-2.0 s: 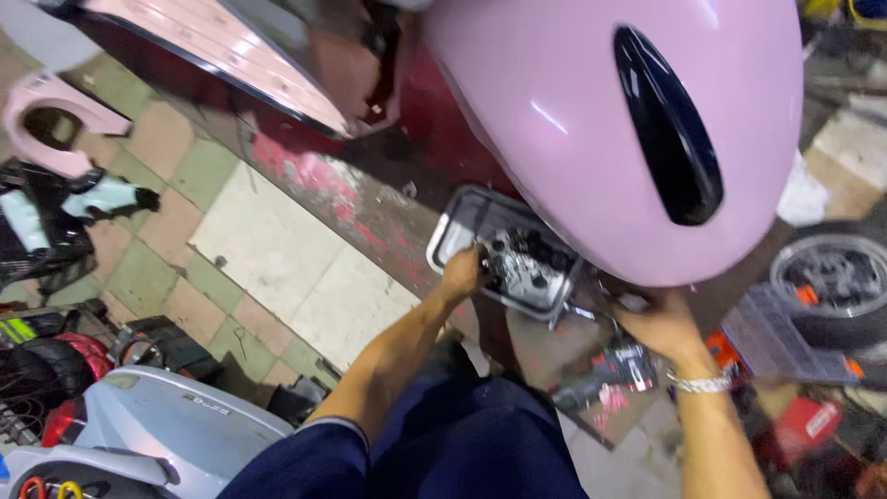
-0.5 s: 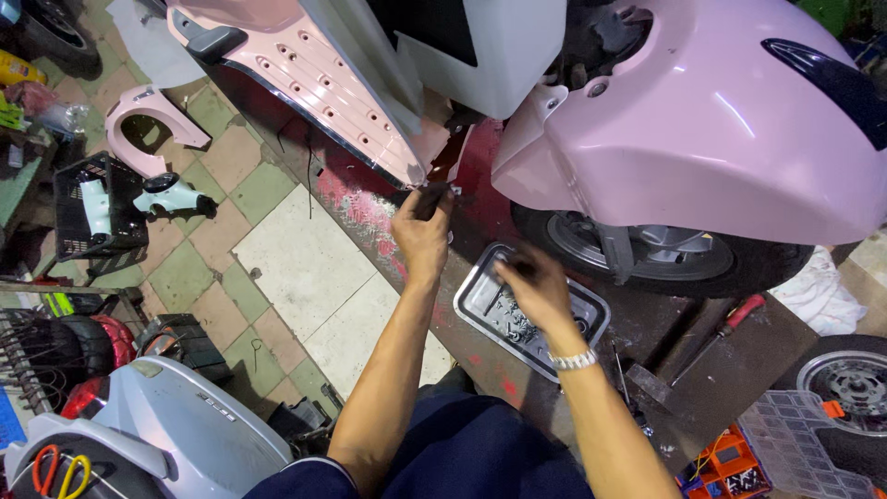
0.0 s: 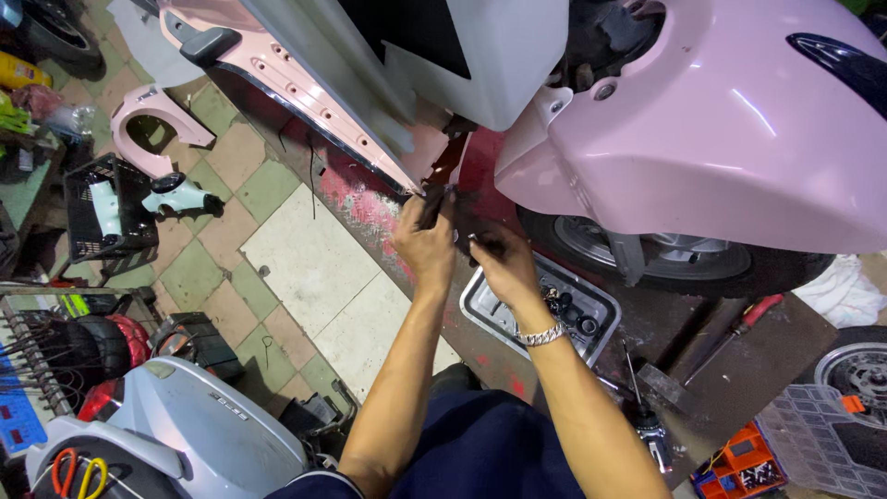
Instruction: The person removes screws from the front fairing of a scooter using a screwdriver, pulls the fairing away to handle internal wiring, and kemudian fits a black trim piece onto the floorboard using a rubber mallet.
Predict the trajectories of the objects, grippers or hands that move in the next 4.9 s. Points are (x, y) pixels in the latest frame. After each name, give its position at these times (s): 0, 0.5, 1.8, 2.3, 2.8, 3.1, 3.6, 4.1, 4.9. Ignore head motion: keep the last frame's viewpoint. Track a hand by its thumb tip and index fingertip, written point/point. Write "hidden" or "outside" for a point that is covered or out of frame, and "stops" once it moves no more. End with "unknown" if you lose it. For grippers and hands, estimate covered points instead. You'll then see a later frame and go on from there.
cordless impact driver: (651, 438) (651, 438) (651, 438) (651, 438) (651, 438) (651, 438) (651, 438) (651, 438) (659, 490)
ratchet wrench: (613, 387) (613, 387) (613, 387) (613, 387) (613, 387) (613, 387) (613, 387) (613, 387) (790, 450)
left hand: (447, 196)/(438, 188) (440, 180)/(431, 166) (478, 209)/(475, 196) (480, 145)/(476, 129) (499, 108)/(501, 78) (476, 93)/(482, 62) (513, 108)/(520, 80) (483, 458)/(484, 447) (562, 423)/(560, 407)
right hand: (471, 245)/(471, 230) (475, 252)/(479, 239) (495, 226)/(489, 215) (495, 234)/(489, 222) (502, 247)/(495, 233) (508, 248)/(500, 235) (512, 309)/(512, 290) (564, 454)/(612, 457) (611, 494)/(627, 471)

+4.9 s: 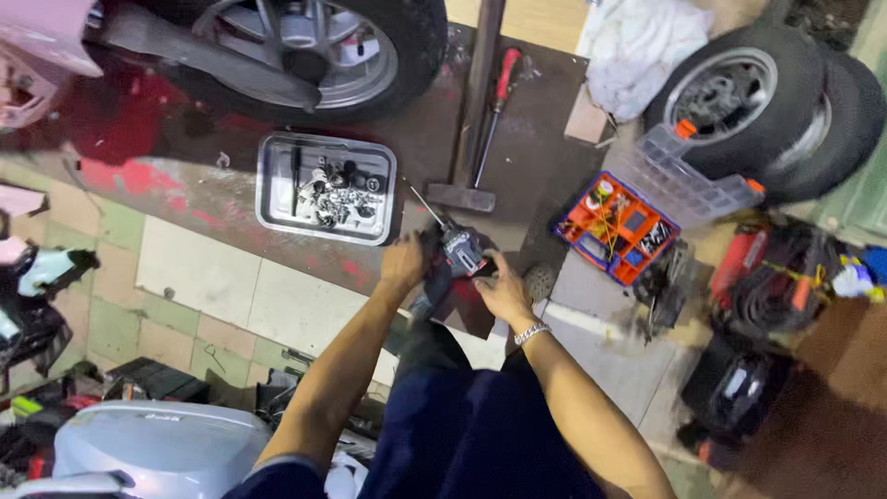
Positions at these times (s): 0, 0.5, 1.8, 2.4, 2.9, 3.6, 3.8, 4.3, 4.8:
cordless impact driver: (460, 255) (541, 186) outside outside outside outside outside outside outside
long-handled steel hammer: (474, 125) (474, 125) (585, 5) outside (604, 18) outside outside outside outside
red-handled screwdriver: (503, 86) (503, 86) outside (629, 2) outside outside outside outside outside
ratchet wrench: (507, 169) (585, 154) outside outside outside outside outside outside outside
left hand: (421, 247)/(413, 234) (520, 175)/(508, 158) (634, 28)/(622, 4) outside (611, 28)/(565, 33) outside outside outside outside
right hand: (474, 283)/(486, 255) (560, 154)/(551, 171) outside/(692, 2) outside outside outside outside outside outside

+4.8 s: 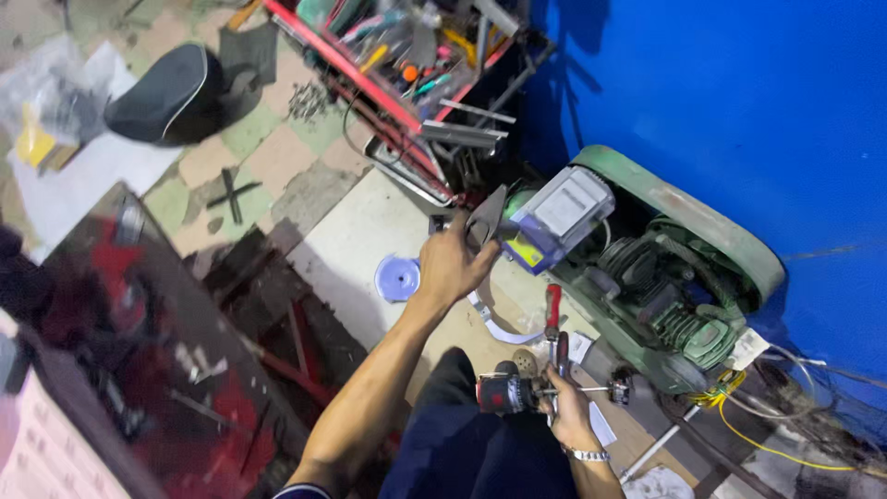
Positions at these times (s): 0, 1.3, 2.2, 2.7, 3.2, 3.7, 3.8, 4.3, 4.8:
cordless impact driver: (506, 394) (479, 334) (436, 313) (350, 307) (272, 161) (232, 73) (231, 63) (189, 41) (164, 32)
long-handled steel hammer: (485, 222) (505, 112) hidden hidden hidden hidden hidden hidden hidden
red-handled screwdriver: (552, 316) (536, 262) (452, 196) (173, 149) outside outside outside outside outside
ratchet wrench: (563, 355) (536, 302) (472, 249) (346, 237) (282, 90) (250, 1) outside outside outside
left hand: (493, 242)/(469, 224) (502, 120)/(502, 120) (469, 245)/(470, 239) (216, 168)/(213, 171) outside/(158, 3) outside outside outside outside
right hand: (548, 366)/(543, 368) (542, 320)/(534, 327) (477, 284)/(471, 299) (374, 261)/(371, 279) (306, 122)/(302, 136) (272, 53)/(263, 64) (272, 45)/(261, 56) (226, 37)/(219, 41) (197, 26)/(188, 34)

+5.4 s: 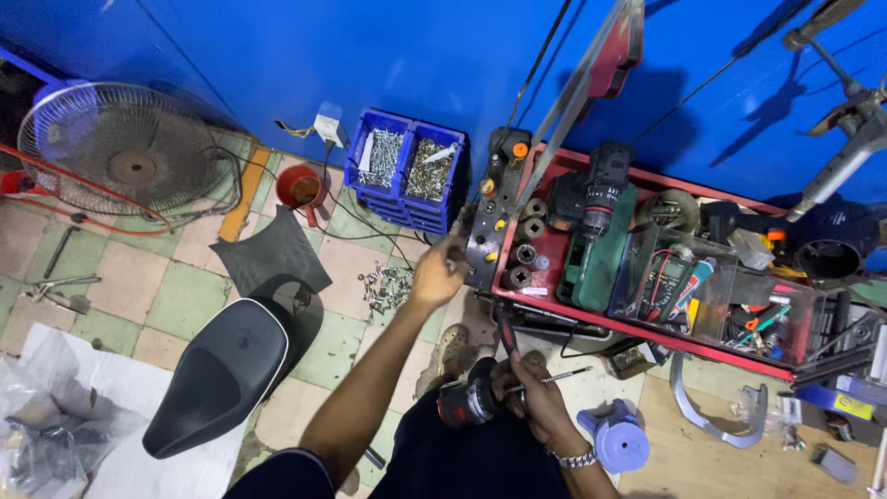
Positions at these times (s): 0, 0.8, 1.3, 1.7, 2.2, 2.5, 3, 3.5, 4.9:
cordless impact driver: (468, 402) (535, 348) (492, 403) (481, 416) (479, 426) (490, 413) outside outside outside
ratchet wrench: (507, 337) (480, 354) (479, 388) (447, 299) (465, 260) (436, 252) hidden hidden hidden
left hand: (474, 274)/(469, 251) (477, 377)/(482, 349) (463, 386)/(463, 383) (433, 326)/(443, 332) (456, 287)/(445, 286) (458, 363)/(462, 333) outside outside outside
right hand: (515, 354)/(496, 376) (486, 382)/(488, 338) (510, 389)/(504, 351) (541, 376)/(522, 360) (553, 398)/(532, 383) (604, 415)/(572, 391) outside outside outside

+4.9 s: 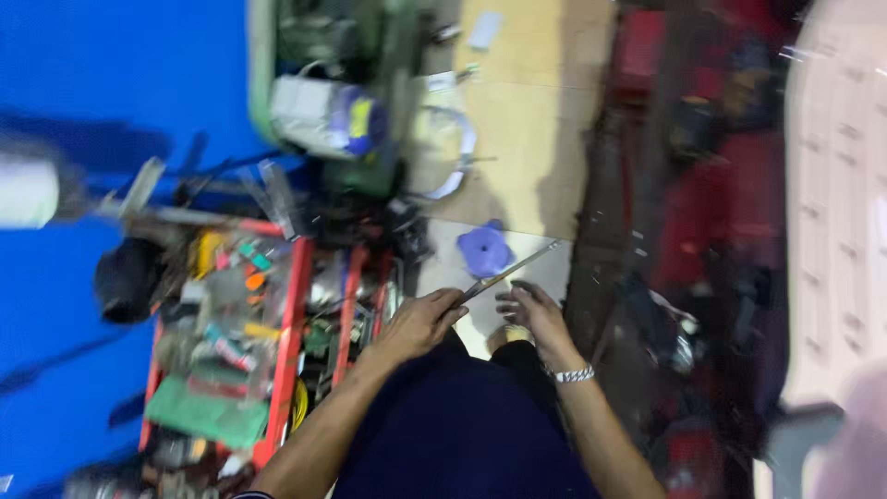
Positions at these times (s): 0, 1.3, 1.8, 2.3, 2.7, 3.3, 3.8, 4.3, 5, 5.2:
long thin metal bit: (506, 273) (266, 311) hidden hidden hidden hidden hidden hidden hidden hidden
left hand: (465, 314)/(463, 298) (247, 322)/(246, 324) (332, 282)/(330, 265) outside outside outside outside outside outside outside
right hand: (518, 293)/(510, 285) (311, 389)/(315, 387) (394, 376)/(399, 363) outside outside outside outside outside outside outside

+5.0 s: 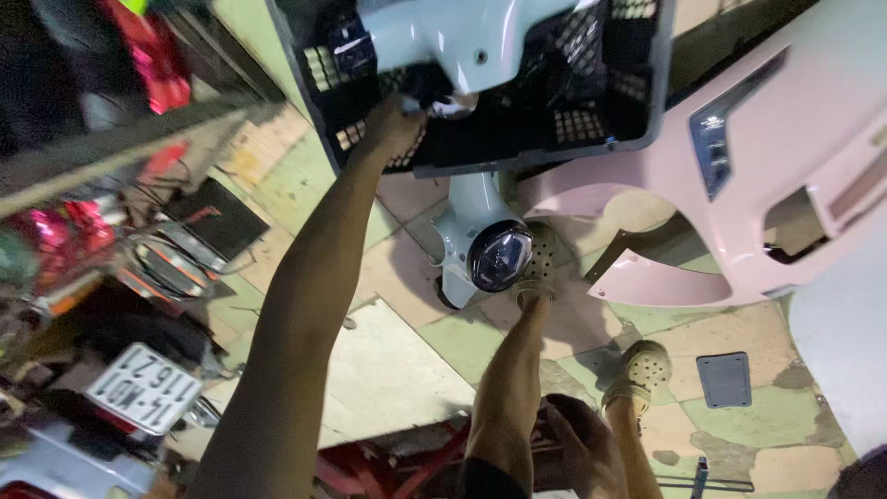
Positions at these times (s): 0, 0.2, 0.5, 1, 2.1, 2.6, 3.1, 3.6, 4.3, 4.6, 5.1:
bundle of black trim strips: (430, 91) (424, 197) (545, 358) outside outside outside outside outside outside outside outside
pale blue handlebar front cover: (457, 30) (460, 64) (544, 204) (544, 204) hidden hidden hidden hidden hidden hidden hidden
left hand: (423, 116)/(409, 106) (423, 197)/(427, 207) (530, 432)/(522, 405) outside outside outside outside outside outside outside outside
right hand: (555, 412)/(548, 401) (538, 428)/(532, 415) outside outside outside outside outside outside outside outside outside

